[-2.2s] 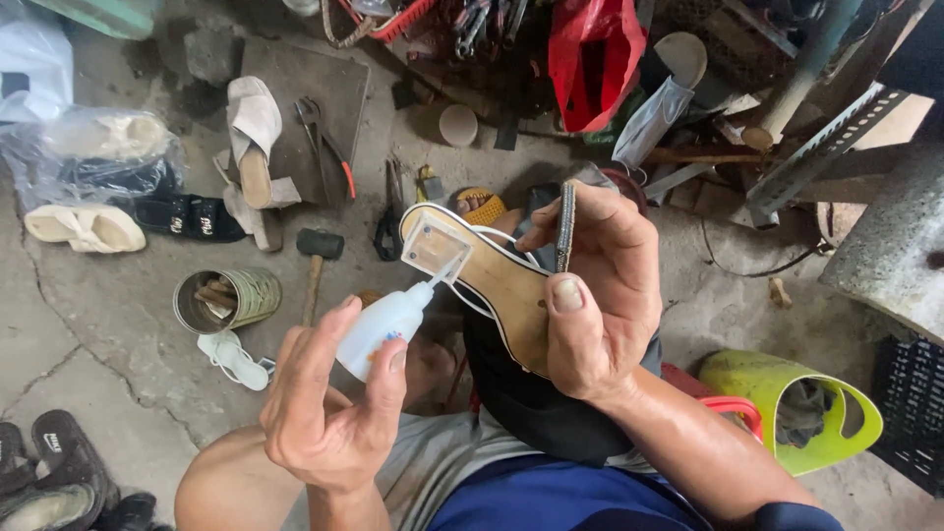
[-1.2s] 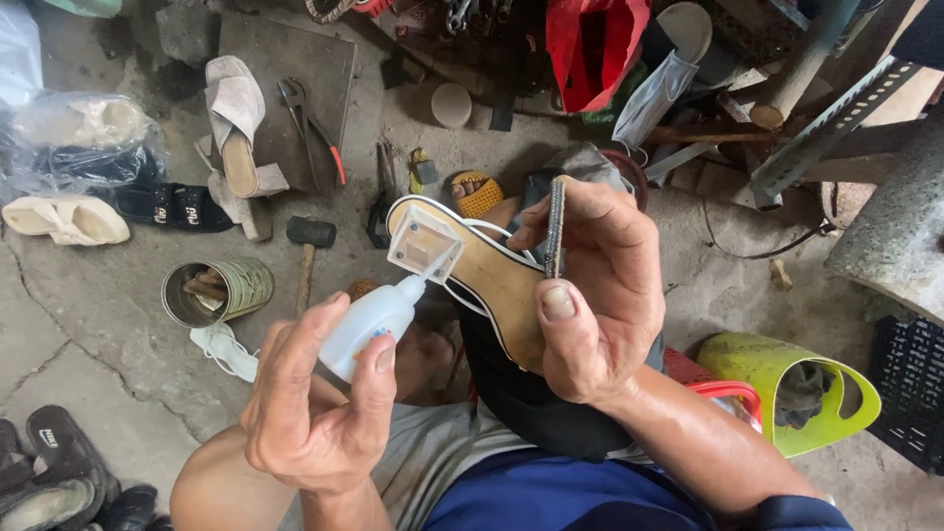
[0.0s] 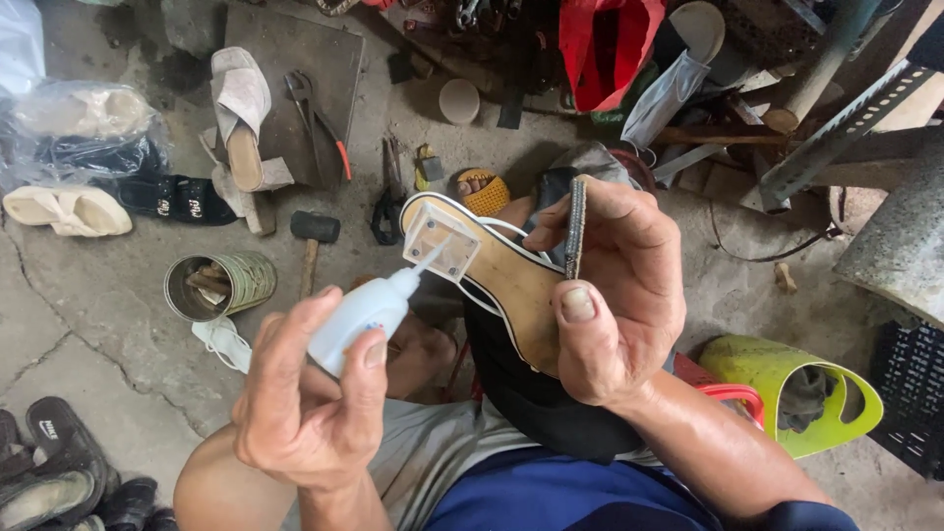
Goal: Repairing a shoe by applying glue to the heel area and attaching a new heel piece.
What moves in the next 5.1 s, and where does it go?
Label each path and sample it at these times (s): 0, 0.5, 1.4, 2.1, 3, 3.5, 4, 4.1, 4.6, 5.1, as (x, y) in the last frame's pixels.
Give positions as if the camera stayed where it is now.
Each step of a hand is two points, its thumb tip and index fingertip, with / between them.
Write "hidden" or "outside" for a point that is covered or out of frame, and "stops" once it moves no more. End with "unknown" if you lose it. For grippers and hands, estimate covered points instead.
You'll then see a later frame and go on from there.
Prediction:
white plastic glue bottle: (363, 317) (361, 315) (343, 313) (355, 304) (191, 334) (259, 364) (547, 290) (569, 278) (538, 278) (508, 258)
white strappy sandal with clear heel: (510, 277) (511, 275) (521, 275) (526, 269) (511, 289) (560, 329) (511, 256) (529, 253) (528, 227) (497, 209)
black square rubber heel piece: (575, 229) (578, 230) (570, 226) (563, 228) (552, 228) (625, 244) (621, 284) (638, 275) (601, 268) (570, 251)
left hand: (373, 339)/(324, 302) (370, 334)/(320, 299) (343, 327)/(299, 283) (357, 305)/(318, 269) (137, 415)/(167, 288) (251, 431)/(235, 323) (510, 349)/(502, 278) (438, 297)/(445, 254) (412, 237)/(396, 230) (412, 236)/(419, 232)
right hand: (576, 297)/(591, 194) (580, 296)/(594, 193) (577, 288)/(589, 189) (575, 287)/(580, 190) (558, 278)/(568, 190) (654, 304)/(600, 174) (560, 319)/(566, 260) (574, 303)/(586, 250) (536, 304)/(555, 250) (505, 278)/(529, 237)

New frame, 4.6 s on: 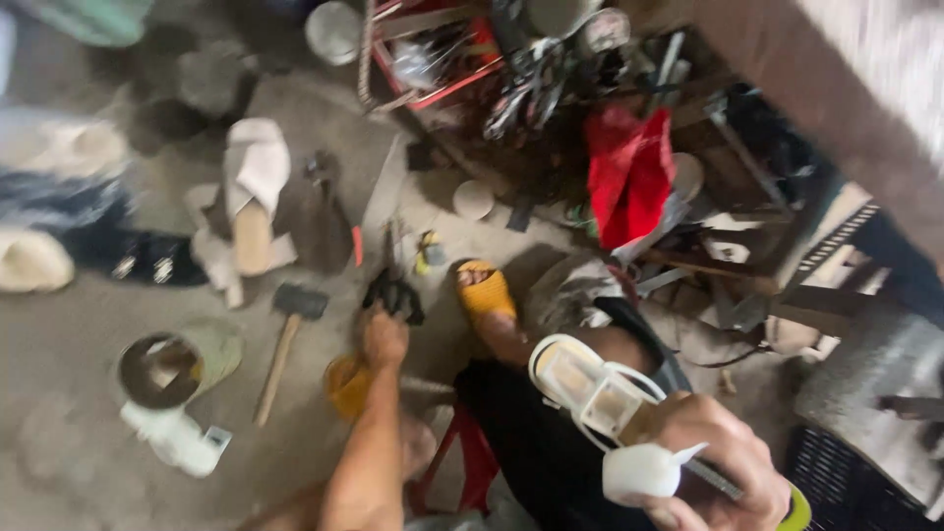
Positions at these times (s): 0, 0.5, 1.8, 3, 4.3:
white plastic glue bottle: (643, 472) (631, 462) outside outside (637, 508)
white strappy sandal with clear heel: (627, 413) (619, 410) outside (662, 526) (627, 470)
black square rubber heel piece: (715, 479) (699, 469) outside outside (695, 501)
black-handled scissors: (392, 283) (405, 295) outside outside (426, 309)
left hand: (398, 317)/(381, 306) (414, 329)/(418, 323) outside outside outside/(592, 476)
right hand: (648, 505)/(656, 443) (640, 493)/(644, 436) outside outside outside/(642, 461)

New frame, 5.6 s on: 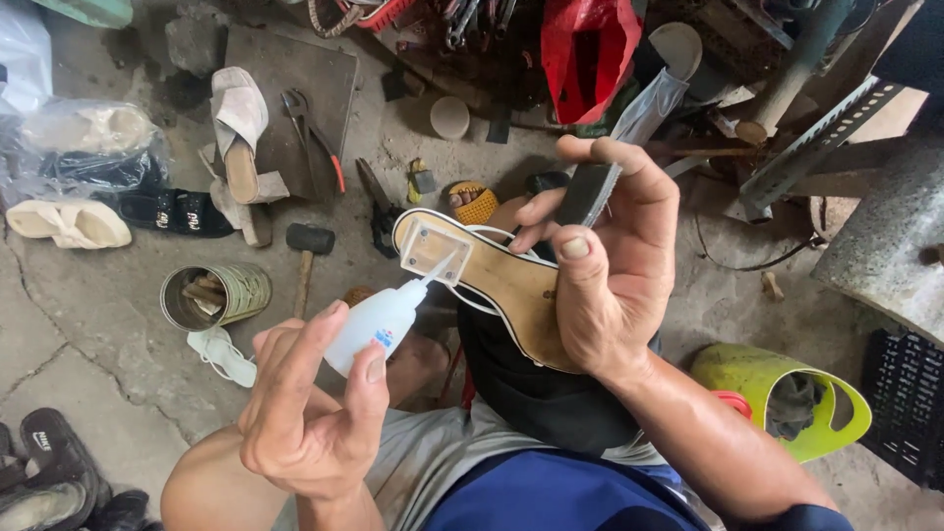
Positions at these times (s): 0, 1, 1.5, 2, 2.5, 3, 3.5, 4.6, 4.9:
white plastic glue bottle: (376, 323) (366, 312) (356, 310) (365, 311) (382, 301) (382, 298) (382, 297) (355, 286) (363, 289)
white strappy sandal with clear heel: (510, 286) (500, 275) (498, 273) (498, 271) stops
black square rubber heel piece: (587, 195) (565, 207) (558, 212) stops
left hand: (371, 349)/(335, 314) (359, 335)/(326, 302) (350, 331)/(317, 297) (356, 331)/(321, 293) (374, 316)/(344, 280) (376, 310)/(347, 274) (372, 313)/(346, 275) (347, 305)/(322, 268) (350, 308)/(326, 272)
right hand: (570, 236)/(605, 156) (542, 262)/(584, 171) (539, 267)/(571, 174) stops

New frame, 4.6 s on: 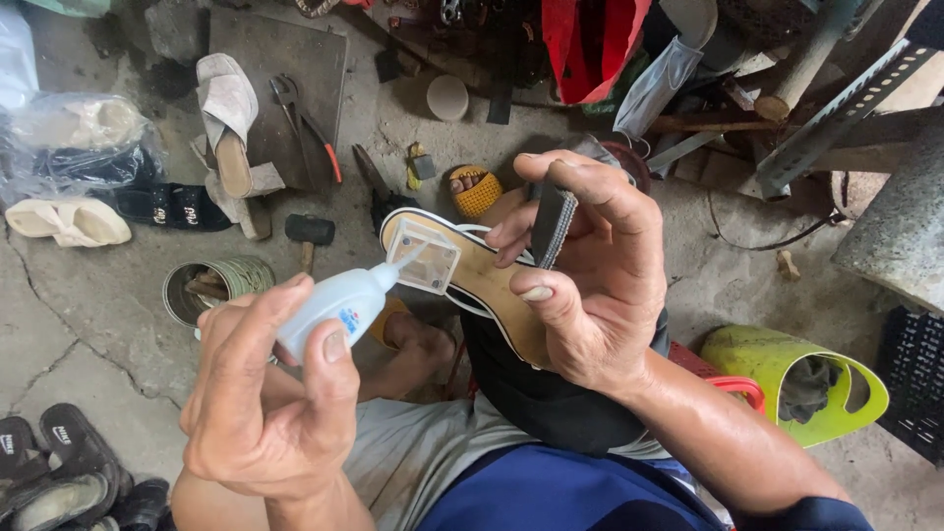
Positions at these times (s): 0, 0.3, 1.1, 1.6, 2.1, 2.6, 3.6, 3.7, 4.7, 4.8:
white plastic glue bottle: (336, 307) (346, 310) (308, 306) (300, 313) (294, 347) (298, 368) (346, 363) (338, 361) (301, 348) (301, 347)
left hand: (327, 330)/(301, 288) (331, 332)/(306, 292) (288, 330)/(263, 290) (283, 338)/(257, 298) (274, 376)/(248, 336) (272, 403)/(248, 363) (338, 386)/(307, 349) (328, 385)/(299, 346) (279, 374)/(251, 340) (279, 373)/(251, 339)
right hand: (531, 283)/(568, 180) (532, 283)/(568, 178) (531, 278)/(571, 173) (532, 279)/(572, 173) (534, 283)/(578, 172) (537, 283)/(579, 170) (540, 271)/(586, 169) stops

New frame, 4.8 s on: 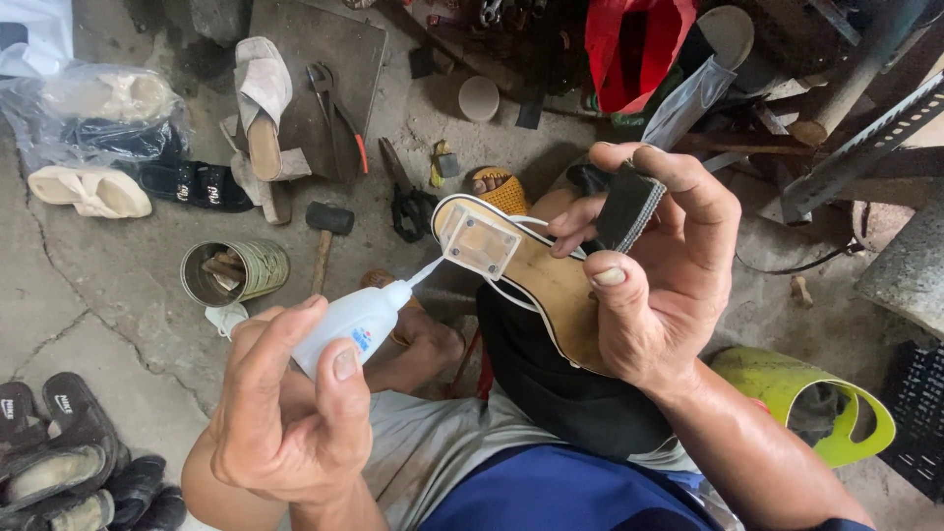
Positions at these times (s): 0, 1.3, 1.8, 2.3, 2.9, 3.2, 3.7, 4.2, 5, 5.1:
white plastic glue bottle: (351, 324) (360, 286) (371, 272) (361, 284) (350, 320) (415, 284) (396, 280) (397, 277) (416, 281) (426, 280)
black square rubber heel piece: (628, 208) (627, 204) (632, 203) (631, 198) (622, 197) (637, 185) (639, 188) (645, 191) (640, 187) (638, 188)
left hand: (332, 348)/(302, 313) (341, 304)/(317, 269) (353, 284)/(330, 249) (343, 305)/(317, 269) (330, 344)/(297, 308) (402, 304)/(379, 264) (384, 299)/(360, 265) (379, 297)/(352, 262) (400, 300)/(379, 264) (413, 296)/(390, 258)
right hand: (603, 268)/(652, 165) (601, 265)/(651, 161) (606, 264)/(654, 161) (607, 258)/(655, 155) (589, 245)/(645, 162) (597, 232)/(673, 126) (594, 233)/(678, 125) (609, 243)/(679, 126) (606, 240)/(675, 121) (604, 237)/(675, 122)

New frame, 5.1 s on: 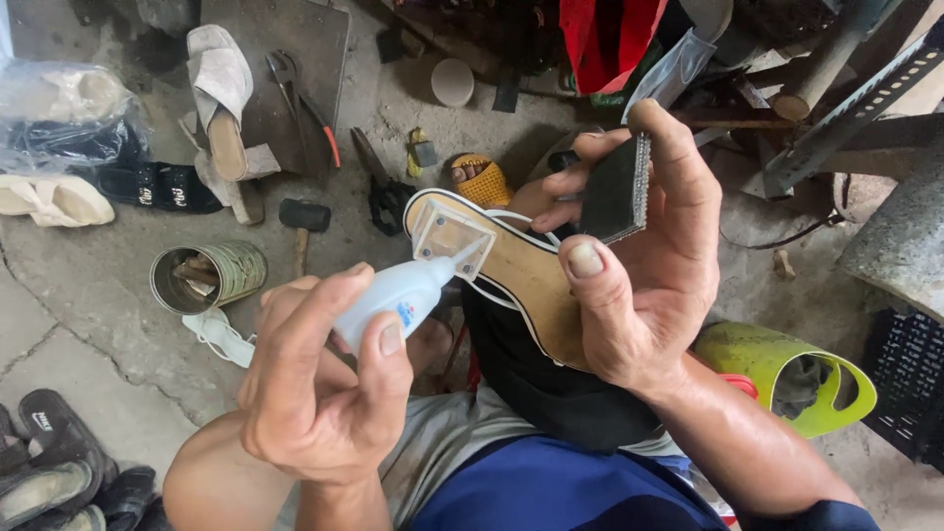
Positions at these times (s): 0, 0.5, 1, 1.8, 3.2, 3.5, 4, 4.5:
white plastic glue bottle: (392, 301) (387, 320) (373, 348) (350, 346) (315, 302) (181, 246) (294, 157) (291, 148)
white strappy sandal with clear heel: (521, 268) (519, 268) (514, 268) (515, 270) (511, 268) (520, 275) (597, 277) (552, 257)
black square rubber heel piece: (615, 190) (613, 192) (604, 194) (602, 194) (598, 190) (610, 187) (731, 207) (695, 203)
left hand: (378, 320)/(352, 278) (376, 339)/(351, 296) (359, 371)/(334, 326) (333, 369)/(305, 334) (291, 328)/(266, 287) (178, 284)/(165, 238) (301, 163)/(288, 161) (308, 163)/(282, 161)
right hand: (580, 246)/(652, 116) (576, 253)/(644, 126) (566, 258)/(637, 129) (562, 259)/(635, 128) (561, 256)/(634, 126) (571, 250)/(642, 124) (739, 167)/(709, 162) (685, 260)/(720, 169)

